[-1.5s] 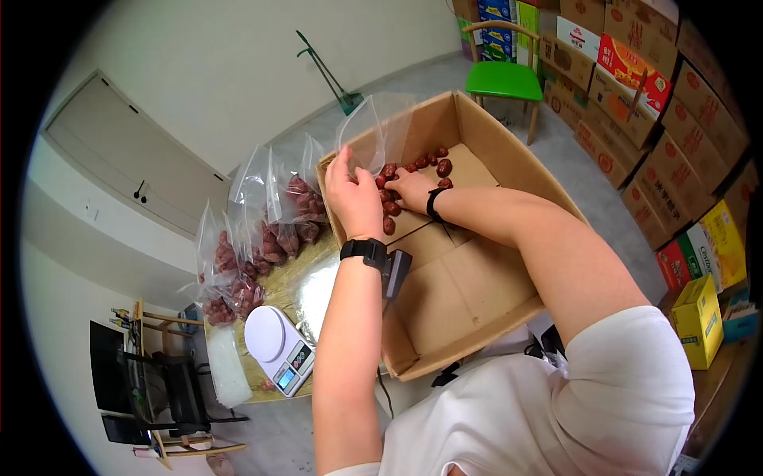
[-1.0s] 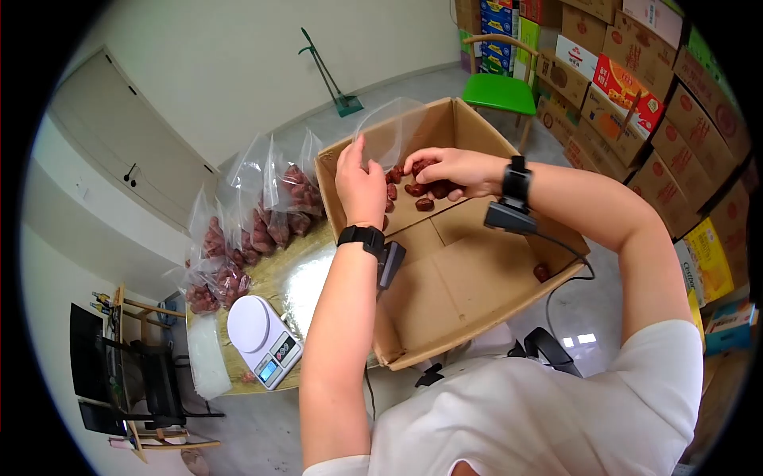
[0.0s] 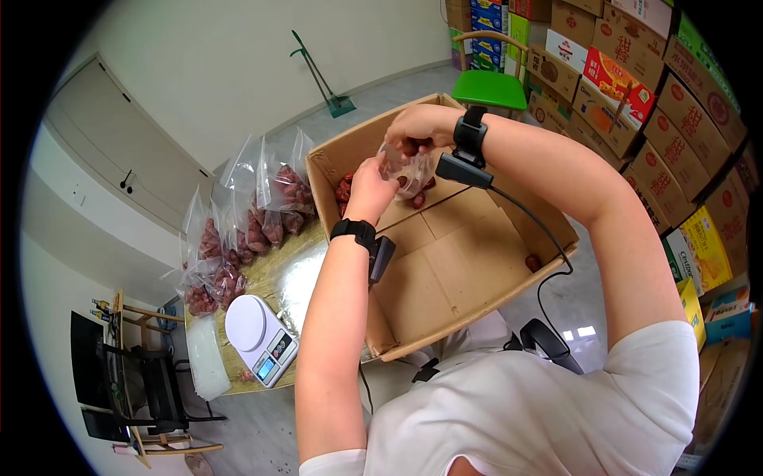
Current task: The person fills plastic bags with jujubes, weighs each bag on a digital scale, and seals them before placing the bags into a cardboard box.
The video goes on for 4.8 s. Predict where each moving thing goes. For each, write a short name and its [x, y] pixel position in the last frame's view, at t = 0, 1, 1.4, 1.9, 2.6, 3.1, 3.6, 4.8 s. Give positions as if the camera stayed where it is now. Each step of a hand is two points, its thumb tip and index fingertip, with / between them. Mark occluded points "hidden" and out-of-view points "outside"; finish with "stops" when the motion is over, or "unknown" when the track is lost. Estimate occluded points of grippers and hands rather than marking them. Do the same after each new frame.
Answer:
clear zip bag with jujubes: [408, 170] [400, 162] [370, 158] [374, 157] [374, 160] [371, 164] [358, 155] [364, 166]
handful of red jujubes: hidden hidden hidden [422, 163] [390, 100] hidden hidden hidden
handful of red jujubes: hidden hidden hidden hidden [412, 157] [412, 157] [394, 165] [368, 147]
left hand: [385, 176]/[382, 151] [379, 166]/[371, 143] [357, 156]/[342, 138] [362, 158]/[346, 138] [362, 159]/[348, 138] [356, 160]/[338, 137] [352, 157]/[330, 136] [352, 157]/[330, 137]
right hand: [389, 144]/[395, 150] [407, 107]/[402, 109] [420, 210]/[407, 183] [428, 182]/[419, 156] [381, 83]/[374, 81] [403, 129]/[403, 129] [397, 169]/[399, 152] [341, 119]/[348, 123]

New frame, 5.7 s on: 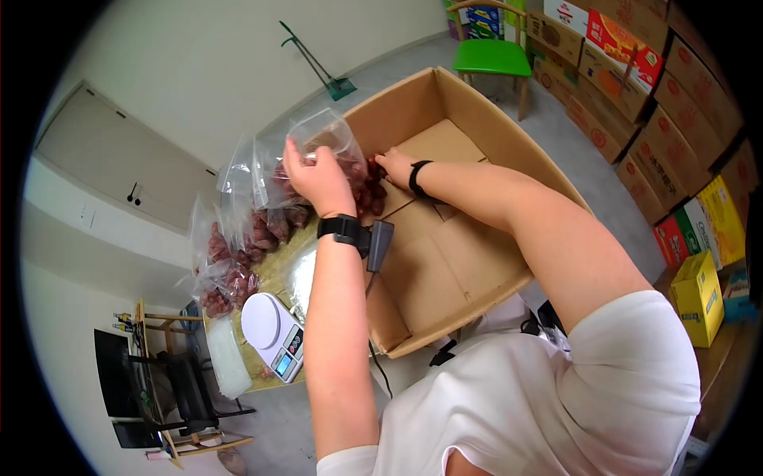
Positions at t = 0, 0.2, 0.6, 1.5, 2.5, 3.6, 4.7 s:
clear zip bag with jujubes: [331, 150] [336, 146] [441, 177] [404, 154] [341, 169] [384, 179] [204, 290]
handful of red jujubes: [377, 168] [389, 145] [411, 69] hidden hidden hidden hidden
left hand: [320, 148]/[294, 137] [329, 140]/[301, 126] [418, 154]/[405, 126] [378, 135]/[379, 112] [298, 132]/[298, 112] [335, 156]/[344, 129] [179, 304]/[189, 285]
right hand: [385, 170]/[379, 160] [393, 149]/[391, 141] [408, 81]/[400, 72] [447, 106]/[446, 106] [399, 174]/[399, 166] [401, 131]/[404, 124] [418, 101]/[409, 103]

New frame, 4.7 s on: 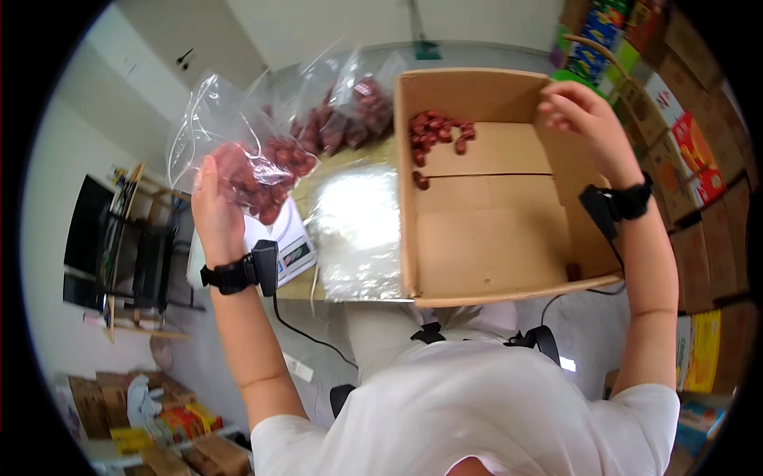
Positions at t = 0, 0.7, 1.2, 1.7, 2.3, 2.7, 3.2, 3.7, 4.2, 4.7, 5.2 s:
clear zip bag with jujubes: [238, 155] [248, 216] [252, 217] [252, 217] [252, 217] [245, 218] [247, 219] [255, 214] [243, 222] stops
red jujube: hidden hidden hidden hidden hidden hidden hidden hidden [185, 250] [231, 159] [434, 193]
left hand: [207, 155]/[227, 142] [228, 219]/[231, 212] [206, 278]/[210, 277] [220, 306]/[222, 306] [200, 229]/[195, 227] [200, 220]/[210, 214] [233, 224]/[234, 221] [242, 219]/[242, 215] [177, 239]/[183, 243] [226, 174]/[223, 161] [405, 215]/[405, 192]
right hand: [557, 94]/[545, 90] [559, 104]/[549, 102] [554, 108]/[544, 104] [551, 112]/[543, 110] [550, 113]/[543, 114] [550, 114]/[543, 116] [545, 118]/[540, 122] [543, 121]/[539, 125] [540, 121]/[536, 127] stops

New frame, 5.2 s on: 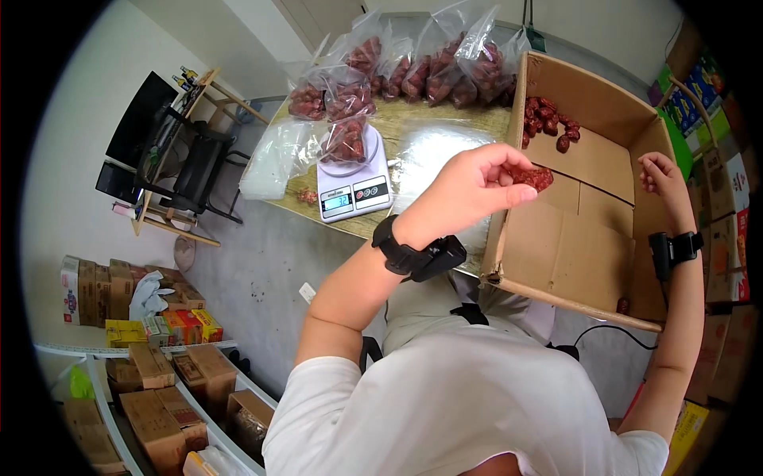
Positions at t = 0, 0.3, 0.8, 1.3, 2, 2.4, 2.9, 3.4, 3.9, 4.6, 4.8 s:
clear zip bag with jujubes: [336, 142] [336, 142] [334, 141] [332, 141] [538, 112] [678, 197] [674, 208] [668, 183] [649, 152] [654, 190] [650, 195]
red jujube: [531, 180] [540, 179] [561, 146] [561, 146] [561, 146] hidden hidden hidden hidden hidden hidden
left hand: [529, 191]/[531, 168] [541, 187]/[544, 172] [377, 105]/[347, 86] [278, 153]/[291, 151] outside [651, 58]/[671, 93] [644, 111]/[653, 134] [646, 191]/[646, 169] [628, 128]/[637, 141] [601, 82]/[596, 81] [593, 87]/[589, 83]
right hand: [646, 156]/[640, 160] [644, 157]/[641, 161] [645, 158]/[641, 162] [643, 157]/[640, 162] [681, 149]/[665, 144] [732, 164]/[691, 149] [723, 169]/[686, 160] [737, 162]/[703, 146] [663, 172]/[645, 140] [664, 177]/[638, 190] [662, 180]/[636, 194]

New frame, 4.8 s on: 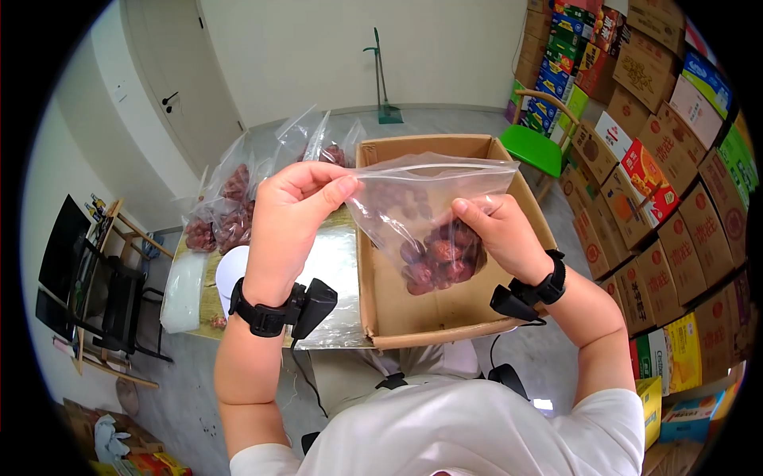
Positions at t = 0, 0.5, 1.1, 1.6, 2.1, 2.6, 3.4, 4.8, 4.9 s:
clear zip bag with jujubes: [434, 223] [428, 236] [441, 239] [439, 237] [438, 234] [438, 239] [453, 264] [397, 300] [401, 272]
left hand: [348, 177]/[351, 174] [366, 191]/[366, 189] [352, 187]/[350, 182] [372, 190]/[368, 184] [378, 186]/[373, 177] [399, 184]/[394, 173] [443, 190]/[437, 182] [453, 208]/[436, 184] [409, 209]/[395, 167]
right hand: [456, 201]/[443, 224] [450, 208]/[439, 232] [459, 207]/[447, 227] [456, 209]/[444, 229] [450, 208]/[440, 229] [447, 212]/[437, 233] [441, 218]/[432, 236] [449, 219]/[440, 225] [450, 216]/[441, 225]

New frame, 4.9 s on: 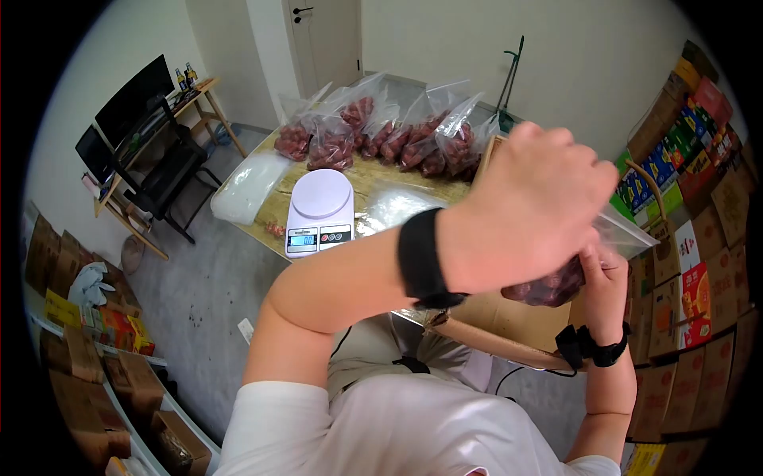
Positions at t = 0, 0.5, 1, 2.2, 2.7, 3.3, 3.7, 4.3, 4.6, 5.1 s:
clear zip bag with jujubes: [560, 271] [375, 142] [299, 141] [298, 161] [298, 161] [298, 161] [298, 161] [298, 161] [298, 161] hidden
empty clear zip bag: hidden hidden hidden [402, 245] [413, 192] [565, 250] [568, 250] [567, 237] [530, 223] [474, 163]
left hand: [583, 224]/[590, 185] [367, 78]/[365, 70] [284, 107]/[279, 98] [378, 248]/[379, 247] [389, 180]/[386, 169] [561, 268]/[557, 245] [544, 227]/[541, 222] [531, 243]/[550, 213] [484, 235]/[501, 196] [431, 177]/[426, 142]
right hand: [581, 244]/[567, 248] [625, 252]/[614, 240] [642, 280]/[635, 268] [636, 335]/[632, 320] [634, 331]/[631, 317] [574, 262]/[558, 278] [583, 272]/[566, 284] [574, 272]/[568, 271] [558, 330]/[552, 324] [569, 357]/[561, 359]

